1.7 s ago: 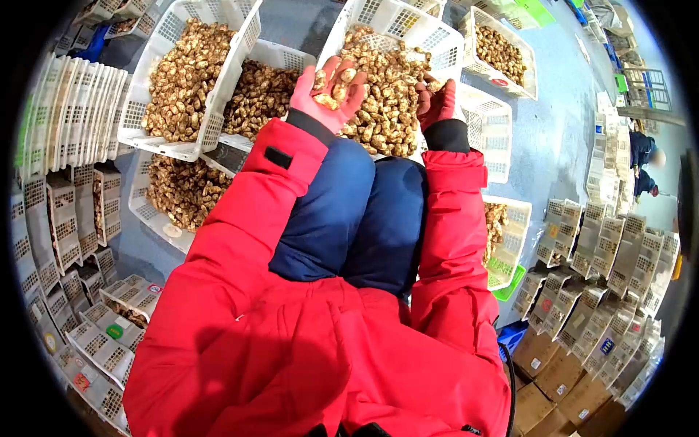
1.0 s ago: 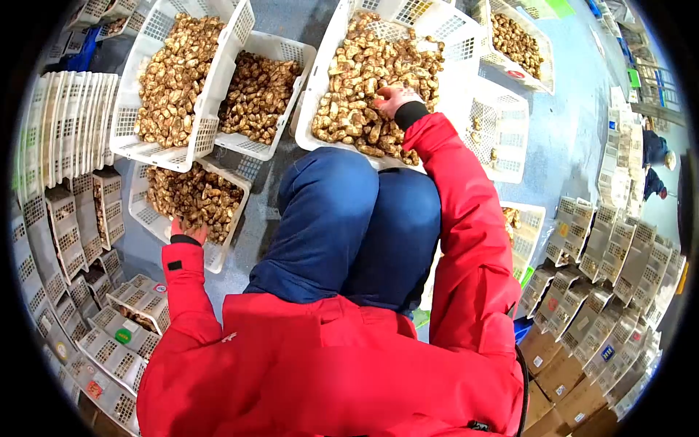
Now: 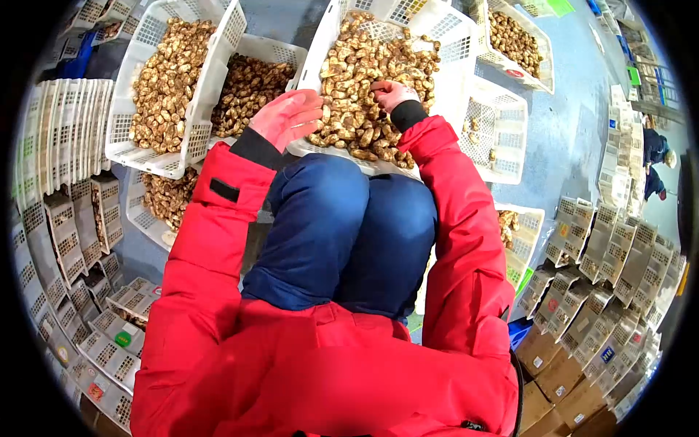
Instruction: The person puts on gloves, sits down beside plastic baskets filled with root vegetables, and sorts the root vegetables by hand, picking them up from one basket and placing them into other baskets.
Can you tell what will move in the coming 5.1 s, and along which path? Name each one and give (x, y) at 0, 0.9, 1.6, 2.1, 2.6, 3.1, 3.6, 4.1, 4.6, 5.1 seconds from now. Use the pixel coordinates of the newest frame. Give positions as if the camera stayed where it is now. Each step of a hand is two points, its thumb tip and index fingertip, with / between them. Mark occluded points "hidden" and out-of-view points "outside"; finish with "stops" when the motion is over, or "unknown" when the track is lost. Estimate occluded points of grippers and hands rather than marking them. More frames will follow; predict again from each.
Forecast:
small brown root vegetable: hidden hidden hidden hidden hidden (335, 112) (306, 147) (244, 133) (520, 290) (498, 294)
left hand: (301, 96)/(314, 92) (339, 111)/(341, 108) (345, 79)/(358, 82) (355, 102)/(346, 87) (351, 103)/(337, 88) (331, 97)/(345, 91) (300, 135)/(316, 117) (207, 127)/(257, 105) (353, 148)/(394, 137) (284, 98)/(314, 98)
right hand: (377, 94)/(375, 91) (385, 92)/(386, 77) (365, 89)/(361, 64) (368, 101)/(369, 87) (365, 98)/(372, 90) (421, 109)/(409, 80) (412, 110)/(416, 84) (240, 150)/(230, 108) (517, 299)/(528, 281) (503, 297)/(503, 289)

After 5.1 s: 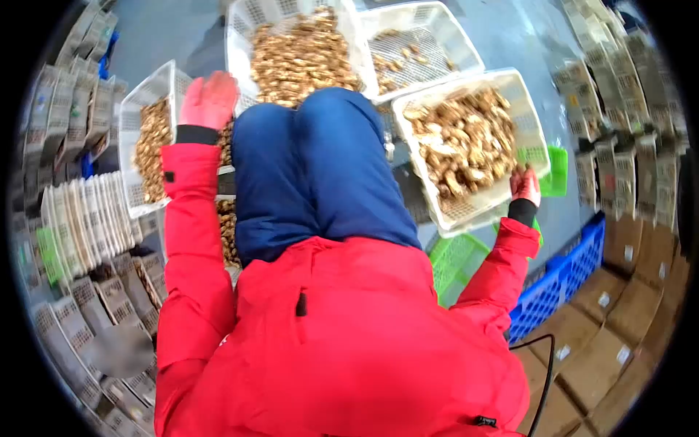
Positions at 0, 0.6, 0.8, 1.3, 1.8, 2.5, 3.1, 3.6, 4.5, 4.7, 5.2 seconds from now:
handful of brown root vegetables: hidden hidden (274, 71) (273, 69) (249, 52) (239, 51) (237, 57) (235, 53) (220, 59) (237, 59) (231, 55)
left hand: (197, 82)/(217, 74) (252, 67)/(257, 80) (258, 66)/(263, 78) (256, 61)/(267, 59) (220, 55)/(240, 36) (215, 53)/(234, 36) (213, 60)/(232, 43) (213, 55)/(229, 39) (206, 62)/(223, 43) (209, 63)/(226, 48) (207, 64)/(225, 42)
right hand: (526, 167)/(525, 163) (290, 49)/(295, 42) (277, 49)/(283, 39) (269, 50)/(265, 51) (267, 35)/(270, 21) (256, 27)/(259, 13) (273, 19)/(273, 9) (275, 24)/(279, 10) (216, 65)/(205, 53) (264, 5)/outside (225, 56)/(233, 41)

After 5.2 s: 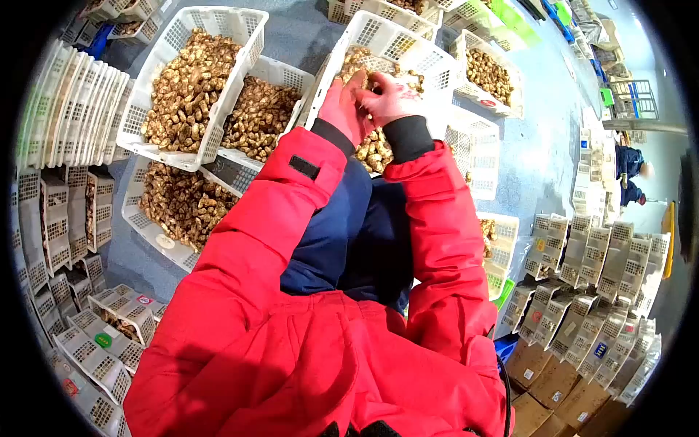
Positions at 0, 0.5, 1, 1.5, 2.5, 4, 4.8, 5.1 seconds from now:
handful of brown root vegetables: (362, 93) (366, 104) (362, 109) (366, 111) (372, 91) (343, 100) hidden hidden
left hand: (336, 82)/(366, 75) (342, 81)/(365, 81) (355, 94)/(364, 84) (355, 87)/(372, 89) (364, 101)/(362, 83) (328, 100)/(328, 89) (356, 119)/(348, 123) (362, 118)/(357, 123)
right hand: (362, 93)/(373, 80) (423, 82)/(423, 63) (428, 83)/(413, 64) (388, 93)/(390, 77) (377, 103)/(379, 85) (363, 104)/(357, 94) (382, 132)/(388, 122) (381, 129)/(380, 121)

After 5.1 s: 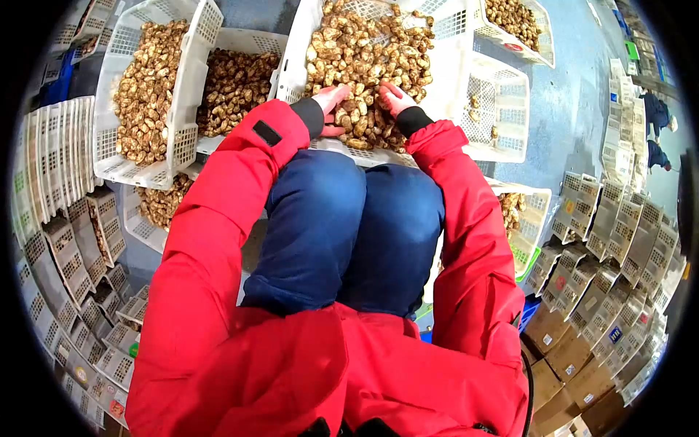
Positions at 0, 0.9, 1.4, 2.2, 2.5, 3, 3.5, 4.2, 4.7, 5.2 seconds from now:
handful of brown root vegetables: (362, 108) (375, 81) (369, 87) (353, 83) (359, 83) (363, 88) (359, 90) (238, 127) (208, 154) hidden
left hand: (349, 87)/(347, 90) (340, 47)/(376, 50) (338, 57)/(377, 58) (313, 61)/(360, 47) (314, 58)/(362, 47) (324, 56)/(372, 50) (329, 58)/(374, 53) (210, 117)/(228, 101) (184, 160)/(208, 155) (262, 97)/(294, 98)
right hand: (381, 92)/(380, 81) (439, 81)/(433, 61) (431, 84)/(434, 61) (448, 96)/(446, 64) (418, 96)/(422, 60) (406, 93)/(413, 56) (398, 102)/(408, 59) (435, 99)/(438, 66) (373, 81)/(367, 55) (396, 74)/(392, 67)

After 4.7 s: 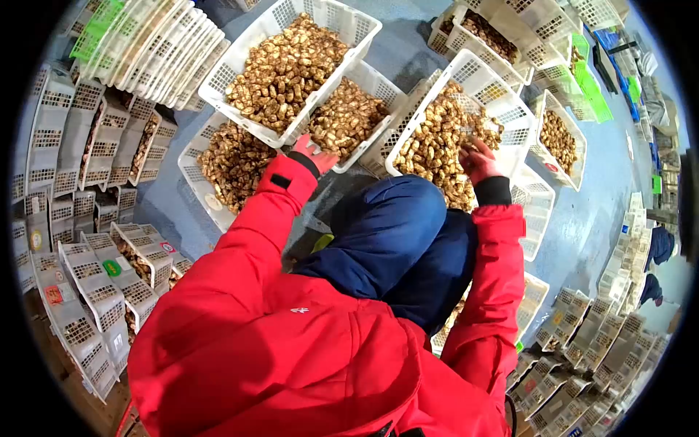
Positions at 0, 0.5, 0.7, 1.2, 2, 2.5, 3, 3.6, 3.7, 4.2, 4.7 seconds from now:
handful of brown root vegetables: hidden hidden hidden (445, 170) (449, 154) (487, 155) (485, 158) (481, 158) (478, 157) (488, 170) (488, 161)
small brown root vegetable: hidden hidden hidden hidden hidden hidden (509, 167) (532, 211) (537, 265) hidden hidden
left hand: (306, 134)/(318, 145) (414, 127)/(425, 139) (434, 138)/(426, 149) (444, 152)/(436, 157) (453, 135)/(457, 145) (473, 128)/(490, 136) (463, 127)/(482, 134) (465, 127)/(480, 134) (466, 129)/(478, 131) (474, 145)/(488, 146) (474, 134)/(493, 138)
right hand: (470, 152)/(470, 135) (476, 156)/(475, 151) (464, 179)/(463, 174) (459, 160)/(457, 164) (456, 151)/(451, 142) (518, 171)/(521, 152) (517, 179)/(519, 159) (536, 221)/(537, 207) (544, 272)/(548, 263) (469, 364)/(471, 366) (486, 173)/(491, 156)

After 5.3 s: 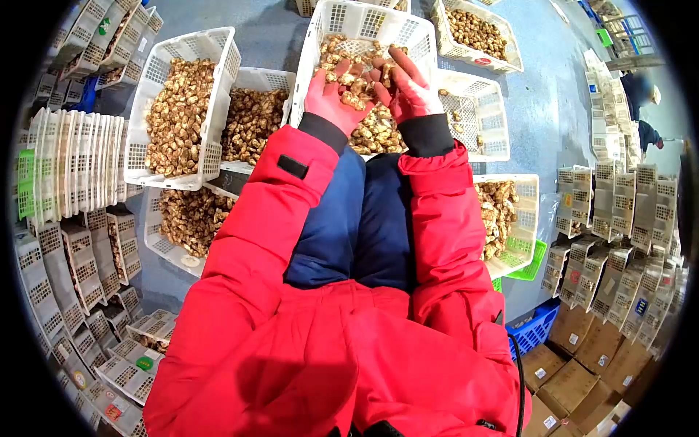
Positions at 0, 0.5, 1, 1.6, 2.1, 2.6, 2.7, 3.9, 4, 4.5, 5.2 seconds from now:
handful of brown root vegetables: (349, 88) (341, 88) (344, 91) (351, 91) (357, 91) (352, 88) (352, 89) (354, 92) (354, 95) (346, 93) (268, 117)
small brown root vegetable: (387, 74) (407, 75) (427, 89) (522, 267) hidden hidden hidden hidden hidden hidden hidden
left hand: (323, 72)/(351, 61) (319, 73)/(341, 65) (319, 75)/(343, 67) (327, 75)/(348, 67) (329, 74)/(355, 67) (327, 71)/(352, 65) (327, 72)/(351, 66) (325, 73)/(349, 67) (327, 73)/(351, 68) (320, 72)/(344, 63) (247, 103)/(261, 92)
right hand: (402, 70)/(394, 51) (420, 78)/(415, 61) (436, 89)/(431, 73) (524, 263)/(529, 259) (485, 146)/(484, 127) (398, 54)/(388, 39) (399, 54)/(389, 39) (385, 78)/(378, 64) (377, 81)/(372, 62) (378, 90)/(381, 68) (417, 90)/(411, 83)

